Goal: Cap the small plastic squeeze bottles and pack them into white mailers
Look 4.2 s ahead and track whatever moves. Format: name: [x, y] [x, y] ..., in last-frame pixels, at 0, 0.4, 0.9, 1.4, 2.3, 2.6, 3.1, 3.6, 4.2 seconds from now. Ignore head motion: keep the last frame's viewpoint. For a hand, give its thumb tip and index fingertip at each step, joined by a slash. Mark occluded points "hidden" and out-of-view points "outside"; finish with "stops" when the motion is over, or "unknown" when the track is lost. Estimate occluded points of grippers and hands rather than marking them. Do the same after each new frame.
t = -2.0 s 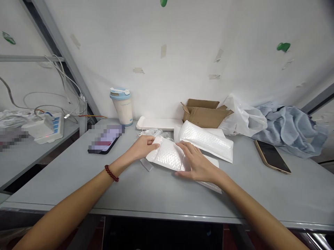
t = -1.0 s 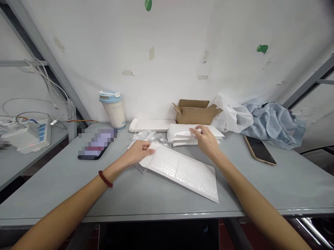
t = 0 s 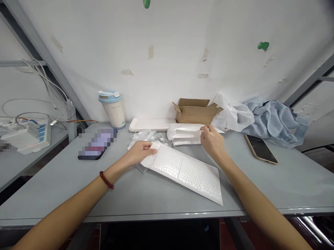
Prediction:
white bubble mailer: [185, 172] [188, 163] [191, 161] [191, 160] [195, 155] [196, 155] [197, 156] [198, 154] [199, 154]
small plastic squeeze bottle: hidden hidden hidden hidden [150, 142] [156, 147] [153, 153] hidden hidden
left hand: [159, 151]/[158, 152] [164, 152]/[164, 150] [166, 158]/[166, 160] [162, 154]/[158, 160] [154, 140]/[154, 138] [161, 150]/[161, 144] [162, 151]/[162, 154] [158, 149]/[162, 150] [154, 143]/[152, 133]
right hand: [204, 132]/[200, 130] [171, 182]/[167, 144] [174, 175]/[165, 148] [174, 169]/[166, 151] [179, 160]/[174, 142] [181, 158]/[176, 141] [179, 161]/[172, 144] [181, 156]/[176, 141] [182, 155]/[177, 140]

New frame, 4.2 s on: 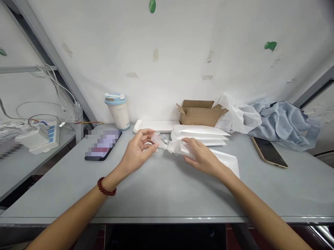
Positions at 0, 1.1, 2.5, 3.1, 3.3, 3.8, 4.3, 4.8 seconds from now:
white bubble mailer: [204, 156] [203, 164] [204, 164] [205, 160] [204, 161] [205, 161] [207, 164] [201, 168]
small plastic squeeze bottle: [158, 141] [165, 159] hidden hidden hidden hidden hidden hidden
small plastic squeeze bottle: hidden hidden [154, 142] [162, 149] [168, 153] hidden hidden hidden
left hand: [159, 145]/[156, 135] [166, 159]/[168, 165] [158, 145]/[156, 138] [166, 152]/[163, 149] [167, 155]/[168, 152] [167, 153]/[166, 149] [170, 158]/[169, 161] [172, 166]/[176, 171]
right hand: [186, 157]/[181, 142] [182, 166]/[173, 151] [184, 170]/[174, 148] [186, 164]/[177, 144] [185, 166]/[175, 146] [185, 163]/[176, 146] [184, 167]/[173, 151] [185, 172]/[175, 156]

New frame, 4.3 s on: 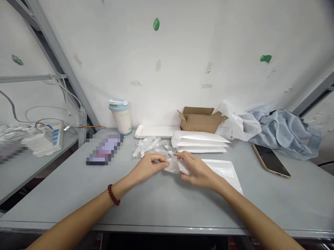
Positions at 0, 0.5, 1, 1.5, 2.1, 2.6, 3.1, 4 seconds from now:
white bubble mailer: [207, 171] [201, 175] [203, 179] [200, 172] [200, 175] [195, 167] [195, 171] [193, 168]
left hand: [170, 164]/[169, 167] [172, 172]/[175, 177] [177, 179]/[179, 176] [174, 173]/[171, 173] [170, 178]/[169, 179] [173, 177]/[172, 173] [174, 181]/[171, 183] [167, 160]/[161, 170]
right hand: [183, 173]/[173, 157] [185, 179]/[174, 162] [181, 182]/[167, 169] [182, 180]/[168, 162] [178, 186]/[162, 170] [179, 176]/[170, 159] [174, 181]/[167, 165] [176, 172]/[169, 158]

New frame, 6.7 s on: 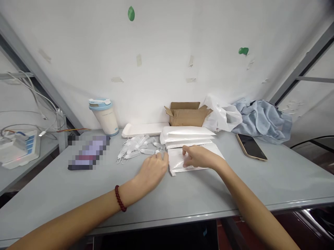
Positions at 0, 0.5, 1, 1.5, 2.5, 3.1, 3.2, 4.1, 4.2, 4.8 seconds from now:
white bubble mailer: [196, 158] [196, 159] [195, 158] [194, 155] [188, 155] [194, 153] stops
white bubble mailer: [144, 129] [144, 129] [144, 129] [144, 129] [147, 127] [139, 123] [139, 122] [170, 160] [174, 160] [186, 160]
left hand: [166, 162]/[164, 161] [179, 172]/[183, 163] [181, 171]/[183, 165] [180, 165]/[179, 162] [146, 131]/[148, 132] [133, 123]/[135, 124] [132, 122]/[134, 123] [169, 175]/[170, 174] [163, 164]/[164, 160] [165, 163]/[163, 169]
right hand: [186, 165]/[185, 158] [198, 154]/[205, 158] [199, 156]/[205, 159] [199, 148]/[203, 149] [182, 150]/[186, 154] [182, 144]/[184, 148] [182, 143]/[184, 146] [169, 175]/[166, 146] [172, 172]/[167, 146] [170, 172]/[160, 147]

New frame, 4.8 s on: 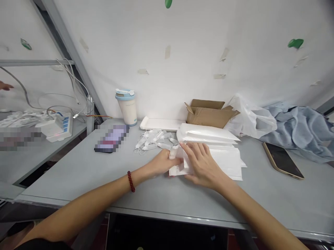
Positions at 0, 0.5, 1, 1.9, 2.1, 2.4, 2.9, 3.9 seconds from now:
white bubble mailer: [208, 161] [217, 160] [214, 161] [212, 160] [211, 161] [212, 160] [210, 163] [211, 160]
small plastic squeeze bottle: hidden hidden [166, 141] [171, 144] [172, 143] [169, 142] [176, 154] hidden
left hand: [183, 160]/[180, 166] [176, 155]/[176, 152] [167, 143]/[166, 138] [171, 148]/[173, 142] [168, 147]/[171, 142] [166, 145]/[168, 140] [177, 154]/[179, 156] [170, 139]/[166, 138]
right hand: [186, 170]/[180, 143] [198, 156]/[194, 141] [193, 164]/[191, 139] [195, 162]/[190, 136] [194, 164]/[189, 139] [195, 163]/[189, 138] [192, 167]/[184, 142] [194, 160]/[189, 139]

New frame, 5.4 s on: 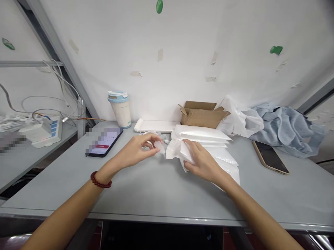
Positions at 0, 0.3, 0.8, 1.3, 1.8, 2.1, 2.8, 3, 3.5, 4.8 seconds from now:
white bubble mailer: [204, 160] [203, 161] [204, 161] [204, 162] [204, 162] [203, 162] [201, 163] [200, 163] [202, 167] [199, 156]
small plastic squeeze bottle: [160, 147] [163, 159] [154, 170] [153, 206] [161, 149] [163, 148] hidden hidden hidden hidden
left hand: [158, 151]/[162, 146] [164, 148]/[165, 147] [148, 171]/[151, 169] [154, 197]/[166, 178] [162, 159]/[163, 155] [167, 150]/[168, 145] [166, 149]/[164, 144] [168, 150]/[164, 147] [169, 162]/[173, 169] [168, 146]/[162, 159]
right hand: [187, 162]/[182, 143] [187, 163]/[181, 143] [188, 161]/[183, 142] [188, 163]/[181, 143] [187, 163]/[180, 144] [186, 165]/[179, 144] [186, 166]/[178, 144] [185, 167]/[177, 145] [183, 170]/[173, 149] [185, 158]/[174, 146]

